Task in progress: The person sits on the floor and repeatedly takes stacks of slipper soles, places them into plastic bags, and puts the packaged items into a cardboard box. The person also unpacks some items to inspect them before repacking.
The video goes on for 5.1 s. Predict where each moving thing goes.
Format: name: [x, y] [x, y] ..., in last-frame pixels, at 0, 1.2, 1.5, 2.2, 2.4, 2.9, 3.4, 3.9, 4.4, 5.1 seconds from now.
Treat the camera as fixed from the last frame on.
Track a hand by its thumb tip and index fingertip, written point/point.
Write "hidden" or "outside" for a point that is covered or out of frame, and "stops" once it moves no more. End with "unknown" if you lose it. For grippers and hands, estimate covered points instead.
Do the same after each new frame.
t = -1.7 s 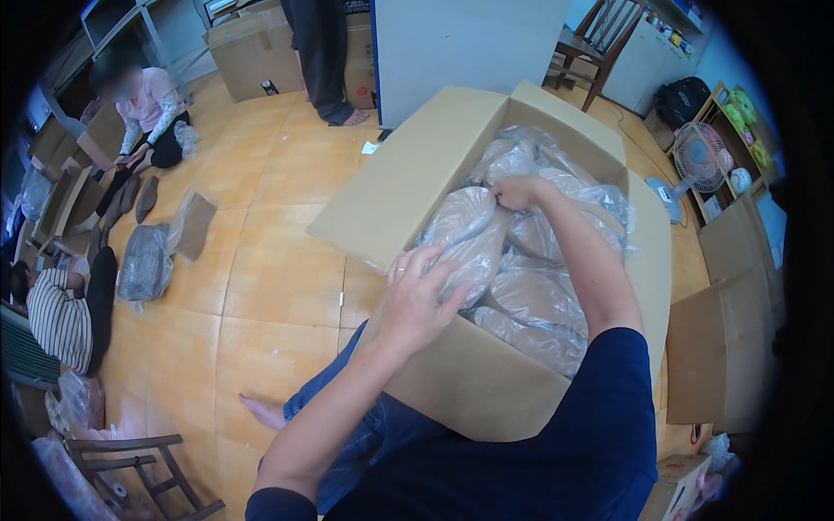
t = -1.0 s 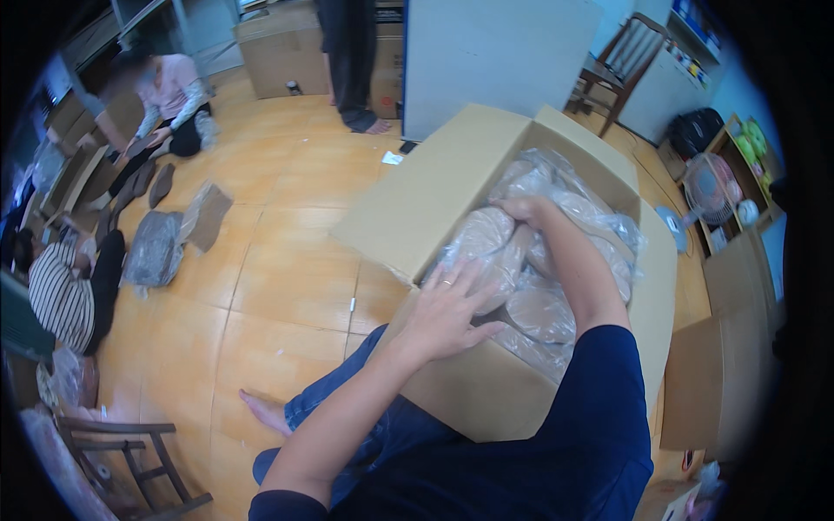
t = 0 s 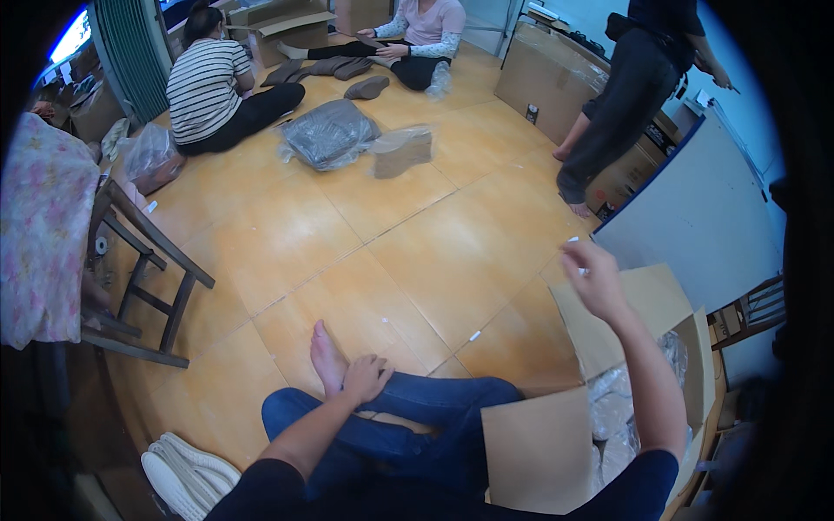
clear plastic bag: hidden [387, 249] [404, 355] [402, 336] [383, 340] [376, 333] [386, 326] [392, 333] [398, 334] [405, 376]
thick stack of brown insoles: hidden [394, 245] [400, 325] [370, 314] [351, 314] [350, 323] [351, 316] [350, 318] [354, 319] [371, 354]
left hand: [393, 369]/[386, 358] [387, 356]/[372, 341] [405, 322]/[376, 303] [377, 328]/[398, 314] [363, 333]/[382, 325] [373, 355]/[347, 332] [394, 374]/[384, 354] [375, 369]/[373, 360] [359, 353]/[361, 355] [412, 412]/[418, 411]
right hand: [566, 259]/[567, 252] [397, 302]/[399, 305] [361, 383]/[357, 375] [432, 343]/[439, 333] [406, 361]/[398, 357] [384, 363]/[384, 365] [383, 358]/[375, 350] [378, 361]/[364, 356] [366, 333]/[364, 324] [387, 350]/[370, 359]

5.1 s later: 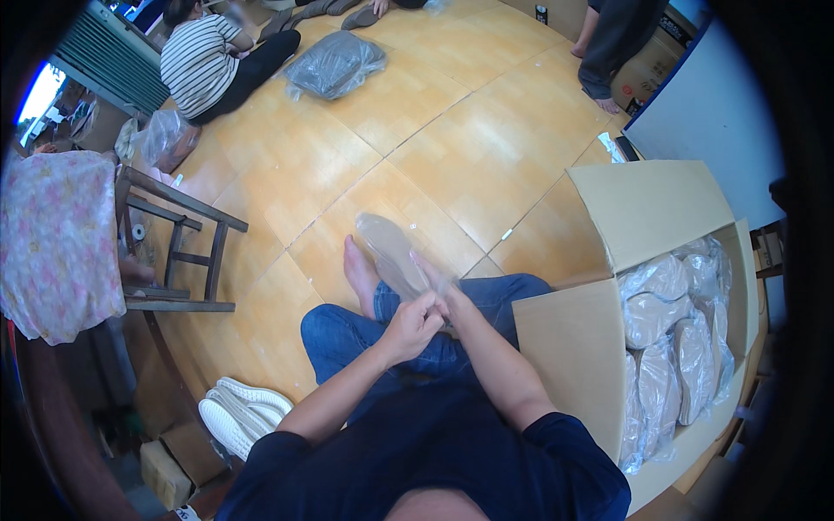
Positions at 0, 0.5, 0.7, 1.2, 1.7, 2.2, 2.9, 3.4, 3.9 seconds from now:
clear plastic bag: [399, 260] [357, 281] [372, 250] [224, 357] [288, 368] [335, 265] [288, 321] [306, 391] [306, 391]
thick stack of brown insoles: [395, 258] [378, 281] [398, 248] [377, 241] [395, 251] [402, 300] [505, 267] [505, 267] [425, 268]
left hand: [436, 312]/[443, 312] [471, 360]/[478, 349] [493, 373]/[503, 363] [341, 276]/[360, 238] [328, 258]/[354, 225] [269, 187]/[279, 183] [290, 339]/[295, 334] [343, 390]/[349, 389] [370, 299]/[372, 248]
right hand: [412, 253]/[400, 266] [419, 273]/[388, 281] [461, 258]/[410, 254] [395, 329]/[437, 214] [411, 286]/[414, 219] [445, 284]/[395, 281] [547, 264]/[492, 233] [550, 262]/[490, 230] [438, 295]/[438, 230]

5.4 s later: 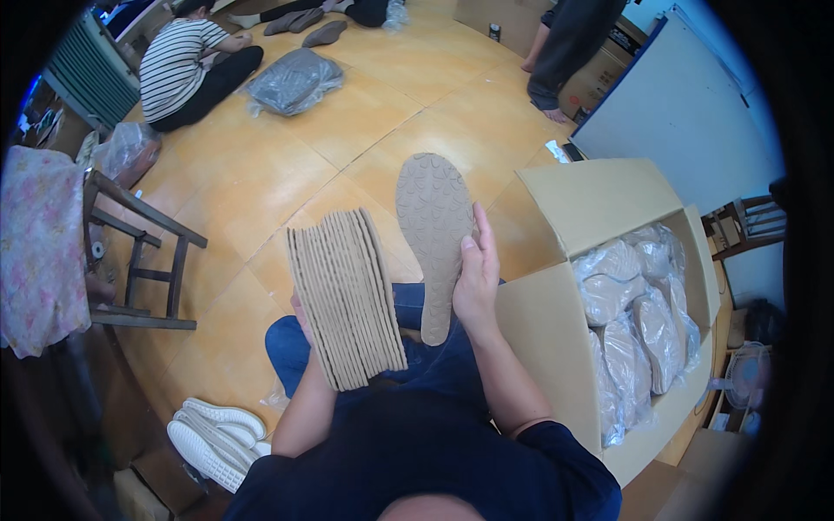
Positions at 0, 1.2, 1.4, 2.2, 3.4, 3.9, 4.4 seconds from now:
thick stack of brown insoles: [345, 300] [361, 338] [361, 370] [361, 370] [361, 370] [361, 370] [352, 339]
small bunch of brown insoles: [437, 237] [394, 253] [378, 262] [323, 287] [399, 270] [403, 270] [398, 247]
left hand: [308, 284]/[351, 257] [344, 317]/[310, 306] [331, 296]/[322, 274] [313, 288]/[339, 260] [328, 295]/[336, 266] [317, 288]/[334, 266] [336, 329]/[304, 315]
right hand: [469, 238]/[476, 204] [429, 247]/[431, 212] [413, 254]/[415, 217] [395, 258]/[397, 228] [407, 262]/[434, 218] [411, 255]/[431, 221] [392, 233]/[413, 209]

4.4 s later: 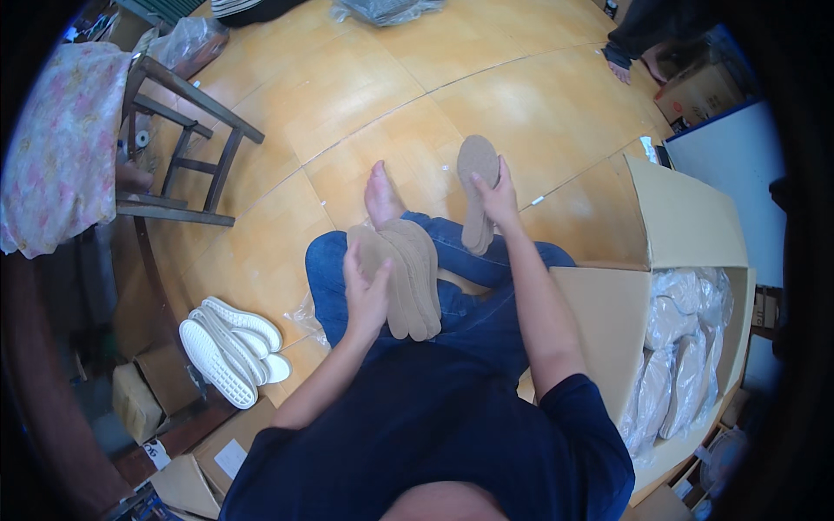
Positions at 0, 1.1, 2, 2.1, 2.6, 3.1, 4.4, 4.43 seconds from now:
thick stack of brown insoles: [407, 276] [401, 266] [424, 279] [424, 279] [424, 279] hidden [404, 273] [403, 272]
small bunch of brown insoles: [478, 189] [469, 173] stops
brown insole: hidden [344, 259] [383, 228] [386, 229] [380, 206] [413, 212] [427, 167] [427, 167]
brown insole: hidden hidden [461, 210] [460, 209] [475, 202] [448, 216] [470, 168] [470, 168]
left hand: [391, 260]/[358, 236] [344, 279]/[339, 263] [362, 251]/[378, 217] [360, 251]/[381, 216] [361, 245]/[369, 212] [403, 247]/[405, 233] [402, 292]/[375, 271] [404, 291]/[374, 269]
right hand: [473, 172]/[499, 154] [402, 277]/[404, 257] [475, 237]/[457, 220] [478, 235]/[456, 219] [475, 238]/[466, 230] [446, 240]/[436, 234] [475, 199]/[487, 175] [471, 198]/[485, 174]

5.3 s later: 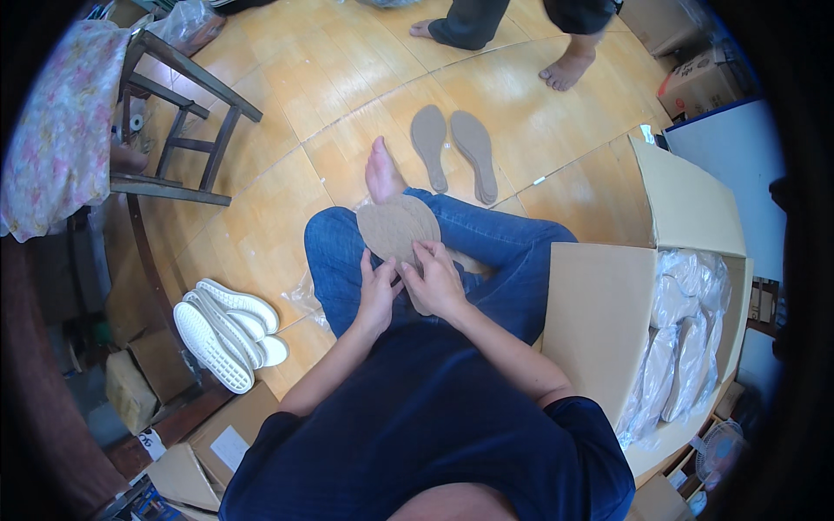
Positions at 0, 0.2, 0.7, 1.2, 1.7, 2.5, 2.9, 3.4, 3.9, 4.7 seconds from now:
thick stack of brown insoles: [401, 241] [401, 239] [402, 242] [399, 271] [403, 261] [407, 249] [405, 246] [402, 246] [405, 242] hidden
few brown insoles: hidden hidden hidden [389, 203] [416, 185] [491, 132] [501, 142] stops
small bunch of brown insoles: hidden hidden hidden hidden hidden hidden hidden [387, 252] [389, 246] [406, 202]
left hand: [392, 259]/[370, 251] [389, 257]/[370, 249] [386, 255]/[368, 249] [372, 225]/[385, 208] [393, 218]/[392, 196] [412, 262]/[372, 248] [424, 266]/[367, 235] [411, 264]/[372, 239] [414, 260]/[376, 238] [415, 241]/[415, 208]
right hand: [406, 266]/[418, 242] [406, 278]/[416, 249] [394, 300]/[399, 262] [412, 228]/[409, 208] [455, 206]/[456, 183] [472, 169]/[490, 156] [424, 243]/[435, 220] [415, 249]/[423, 230] [408, 243]/[400, 244] [443, 210]/[425, 206]

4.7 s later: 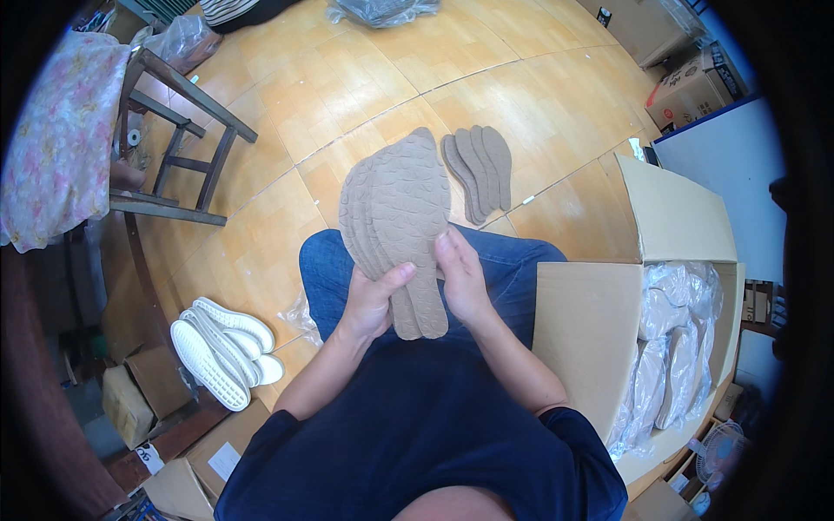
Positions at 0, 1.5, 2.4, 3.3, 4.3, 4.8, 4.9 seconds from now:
thick stack of brown insoles: hidden hidden [424, 277] [405, 264] stops
few brown insoles: [490, 165] [490, 165] [490, 165] [490, 165] [469, 162] stops
small bunch of brown insoles: [396, 228] [407, 232] [424, 222] [456, 170] [465, 163] stops
left hand: [406, 265]/[405, 233] [391, 246]/[403, 221] [368, 225]/[387, 207] [391, 269]/[371, 263] stops
right hand: [432, 235]/[415, 231] [458, 219]/[460, 190] [457, 216]/[480, 184] [431, 178]/[446, 165] [463, 190]/[473, 172] stops

